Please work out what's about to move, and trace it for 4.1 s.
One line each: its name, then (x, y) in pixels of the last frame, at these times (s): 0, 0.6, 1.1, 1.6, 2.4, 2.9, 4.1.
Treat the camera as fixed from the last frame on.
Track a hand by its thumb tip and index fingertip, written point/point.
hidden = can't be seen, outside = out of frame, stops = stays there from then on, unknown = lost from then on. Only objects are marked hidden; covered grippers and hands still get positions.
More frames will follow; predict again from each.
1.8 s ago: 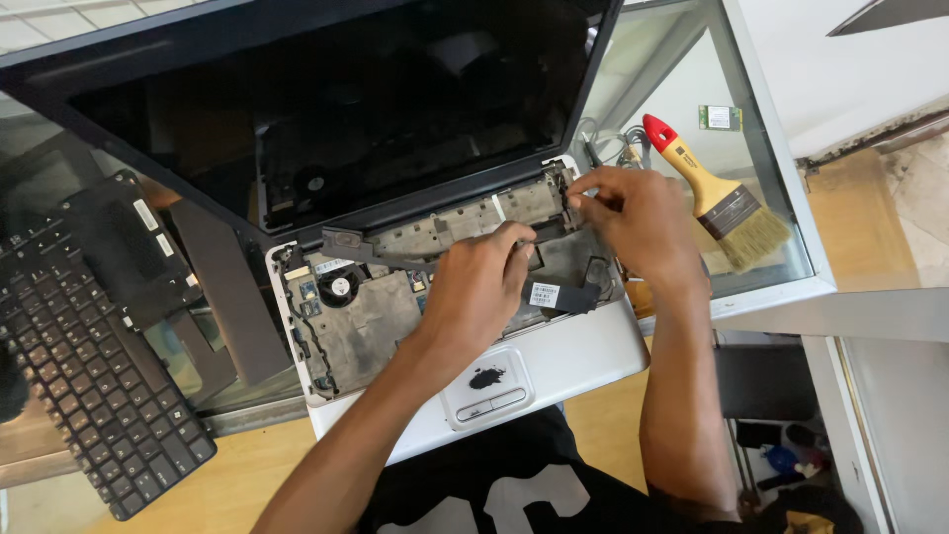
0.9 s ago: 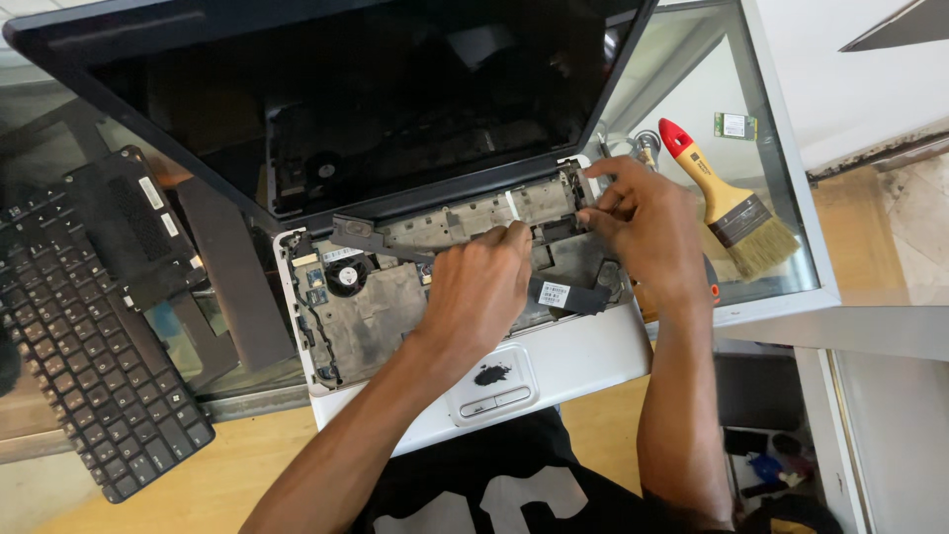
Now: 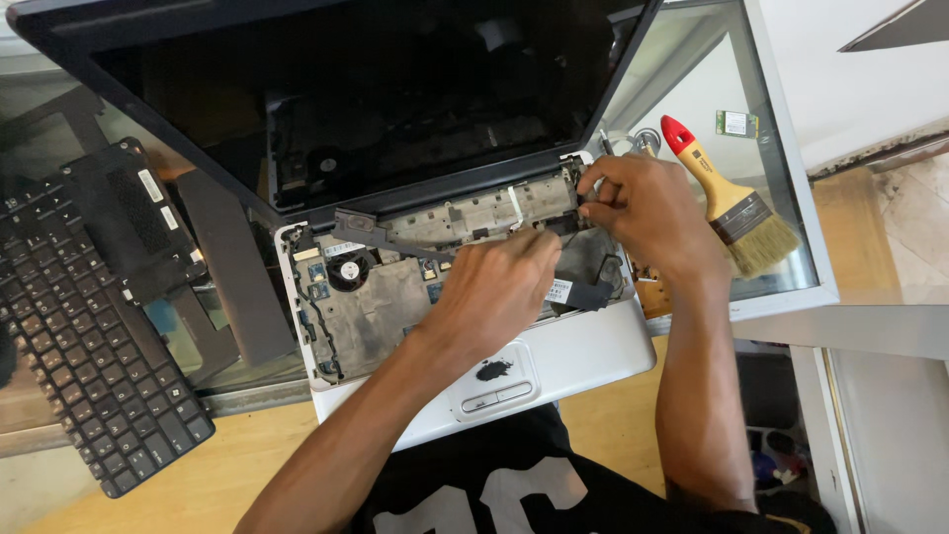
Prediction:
left hand: (549, 250)/(550, 258) (571, 280)/(578, 276) (571, 285)/(580, 274) (570, 285)/(578, 276) (555, 276)/(563, 273) (556, 279)/(565, 274) (515, 244)/(521, 238)

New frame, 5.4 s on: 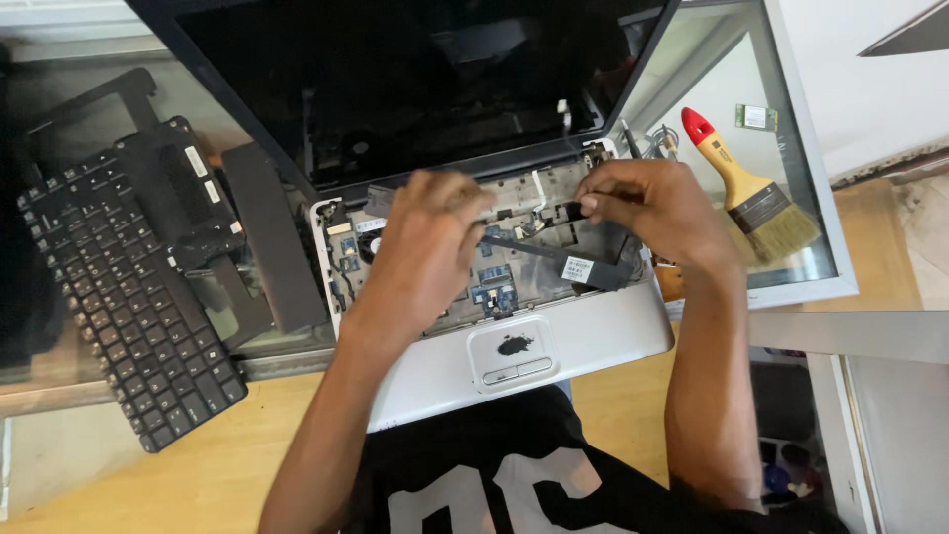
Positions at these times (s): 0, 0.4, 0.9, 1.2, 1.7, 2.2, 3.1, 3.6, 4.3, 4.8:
long black laptop speaker bar with white label: (497, 240) (483, 270) (475, 278) (476, 279) (477, 280) (477, 280) (468, 273) (464, 272) (463, 268) (482, 258)
left hand: (472, 232)/(497, 210) (443, 261)/(469, 259) (480, 245)/(485, 188) (489, 253)/(497, 250) (495, 260)/(507, 245) (482, 256)/(489, 256) (449, 241)/(461, 233) (440, 246)/(446, 250) (423, 264)/(447, 248) (430, 246)/(445, 242)
right hand: (582, 206)/(572, 202) (577, 219)/(570, 210) (565, 226)/(556, 219) (597, 199)/(583, 186) (600, 215)/(579, 209) (564, 233)/(553, 224) (526, 245)/(523, 240) (526, 242)/(526, 239) (528, 243)/(524, 236) (532, 232)/(520, 228)

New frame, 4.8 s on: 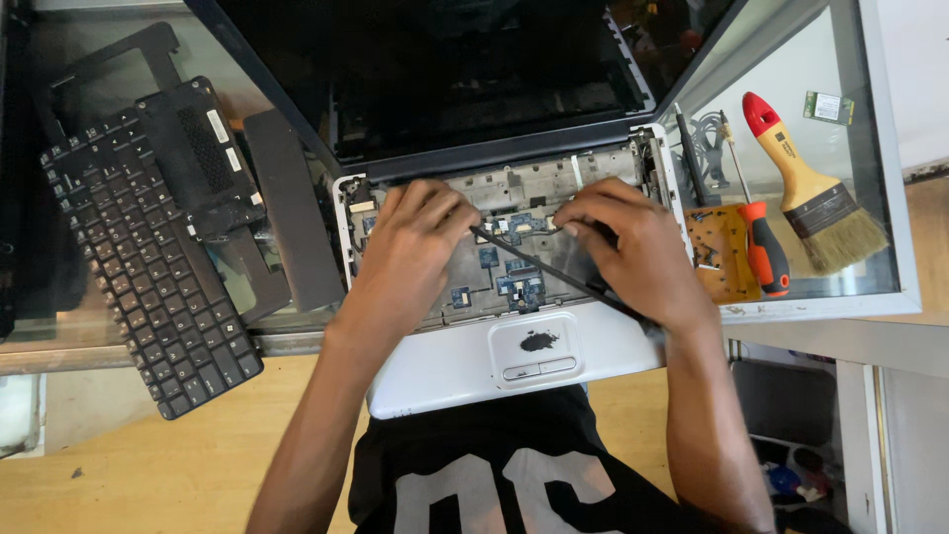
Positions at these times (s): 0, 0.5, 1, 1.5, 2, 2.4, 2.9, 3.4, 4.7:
long black laptop speaker bar with white label: (512, 249) (523, 240) (524, 219) (519, 209) stops
left hand: (456, 233)/(473, 231) (449, 228)/(475, 225) (434, 227)/(470, 203) (421, 213)/(446, 204) (395, 230)/(397, 203) (444, 240)/(462, 223) (483, 228)/(479, 224) (490, 229)/(488, 229) (484, 231)/(497, 227)
right hand: (567, 225)/(555, 221) (727, 152)/(601, 163) (667, 196)/(678, 166) (653, 167)/(657, 125) (640, 184)/(641, 160) (592, 212)/(581, 201) (529, 245)/(529, 242) (526, 251)/(518, 254) (516, 242)/(517, 246)

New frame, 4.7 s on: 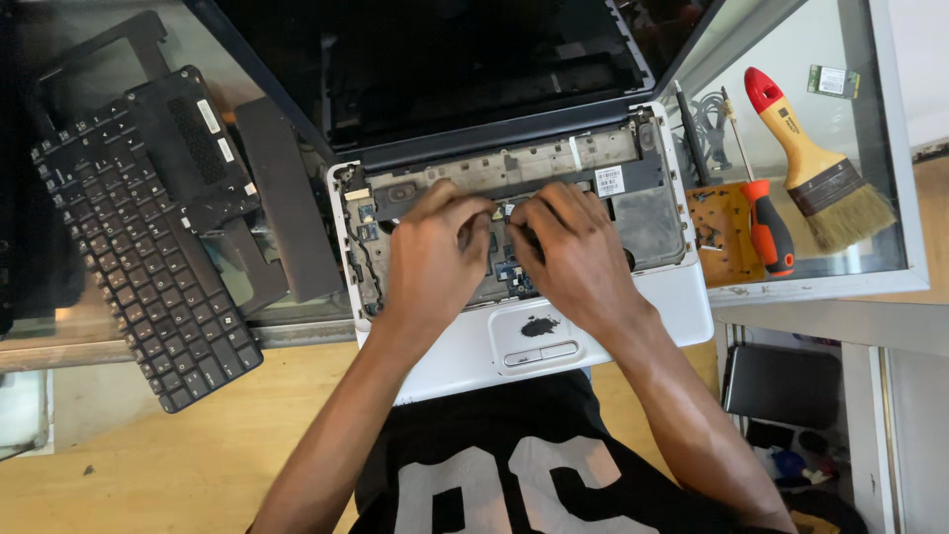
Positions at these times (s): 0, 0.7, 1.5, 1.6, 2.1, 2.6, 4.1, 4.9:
left hand: (481, 214)/(494, 211) (492, 216)/(504, 208) (515, 227)/(536, 222) (514, 225)/(534, 219) (513, 223)/(534, 215) (503, 216)/(510, 214) (508, 218)/(513, 219) (493, 236)/(519, 224)
right hand: (515, 226)/(515, 229) (582, 193)/(571, 185) (631, 203)/(616, 188) (673, 194)/(660, 181) (649, 219)/(618, 193) (623, 220)/(587, 204) (591, 251)/(561, 218) (579, 270)/(540, 221)

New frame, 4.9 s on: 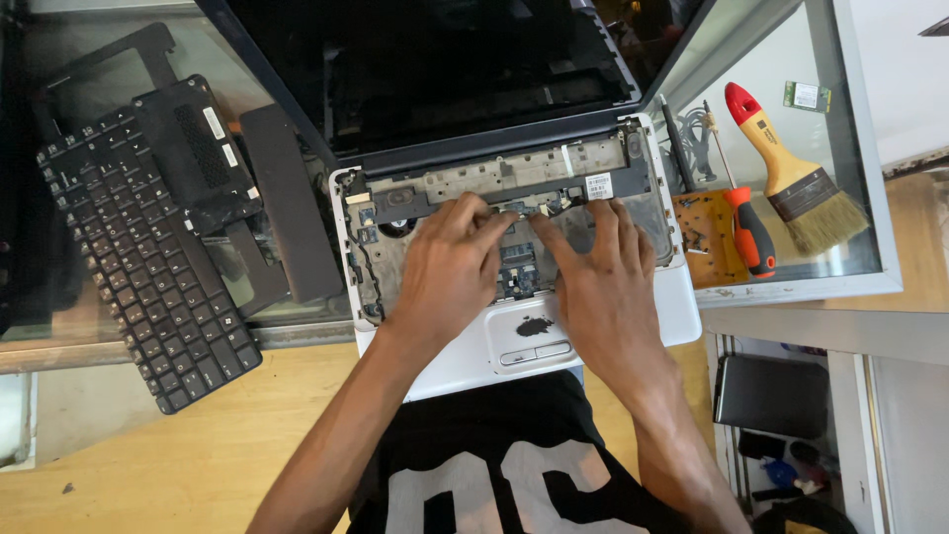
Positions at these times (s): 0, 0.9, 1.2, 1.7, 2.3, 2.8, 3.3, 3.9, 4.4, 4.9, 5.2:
left hand: (488, 239)/(513, 227) (440, 214)/(465, 194) (402, 230)/(412, 192) (397, 240)/(425, 197) (401, 242)/(413, 186) (393, 221)/(417, 188) (401, 210)/(415, 198) (394, 211)/(418, 195) (415, 208)/(416, 197) (417, 200)/(423, 175) (437, 216)/(450, 206)
right hand: (571, 272)/(533, 224) (564, 273)/(540, 222) (567, 275)/(565, 214) (605, 232)/(601, 190) (615, 219)/(615, 174) (623, 187)/(628, 144) (636, 164)/(650, 130) (631, 160)/(627, 127) (624, 156)/(621, 130) (605, 169)/(627, 134) (635, 204)/(608, 181)

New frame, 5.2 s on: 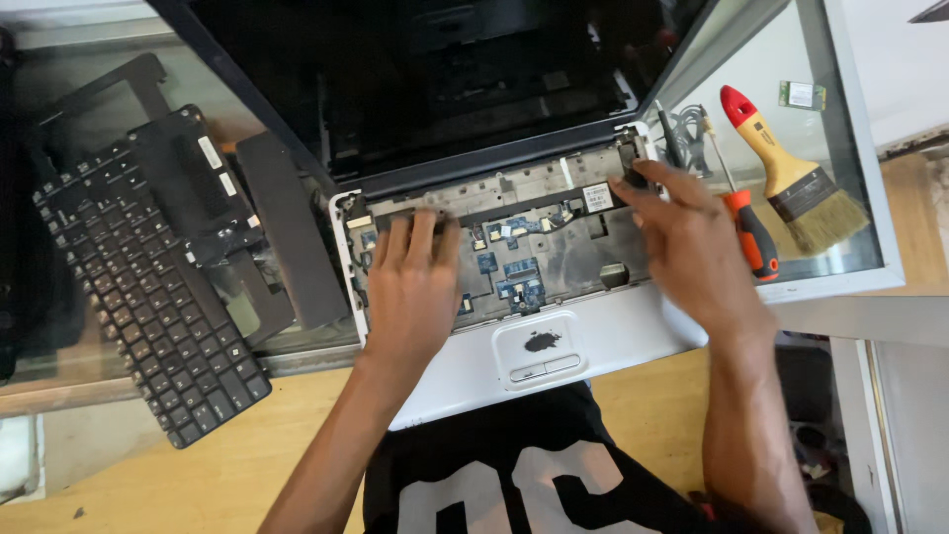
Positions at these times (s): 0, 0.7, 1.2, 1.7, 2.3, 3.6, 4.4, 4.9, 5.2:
left hand: (440, 238)/(453, 229) (521, 242)/(529, 229) (513, 236)/(526, 218) (365, 291)/(370, 254) (391, 296)/(396, 249) (551, 284)/(521, 220) (495, 239)/(510, 215) (489, 236)/(510, 204) (463, 255)/(492, 217)
right hand: (637, 216)/(610, 194) (634, 234)/(601, 212) (633, 231)/(603, 215) (554, 250)/(537, 236) (535, 265)/(515, 237) (609, 234)/(596, 209) (617, 214)/(605, 180) (593, 190)/(603, 179) (585, 197)/(603, 178)

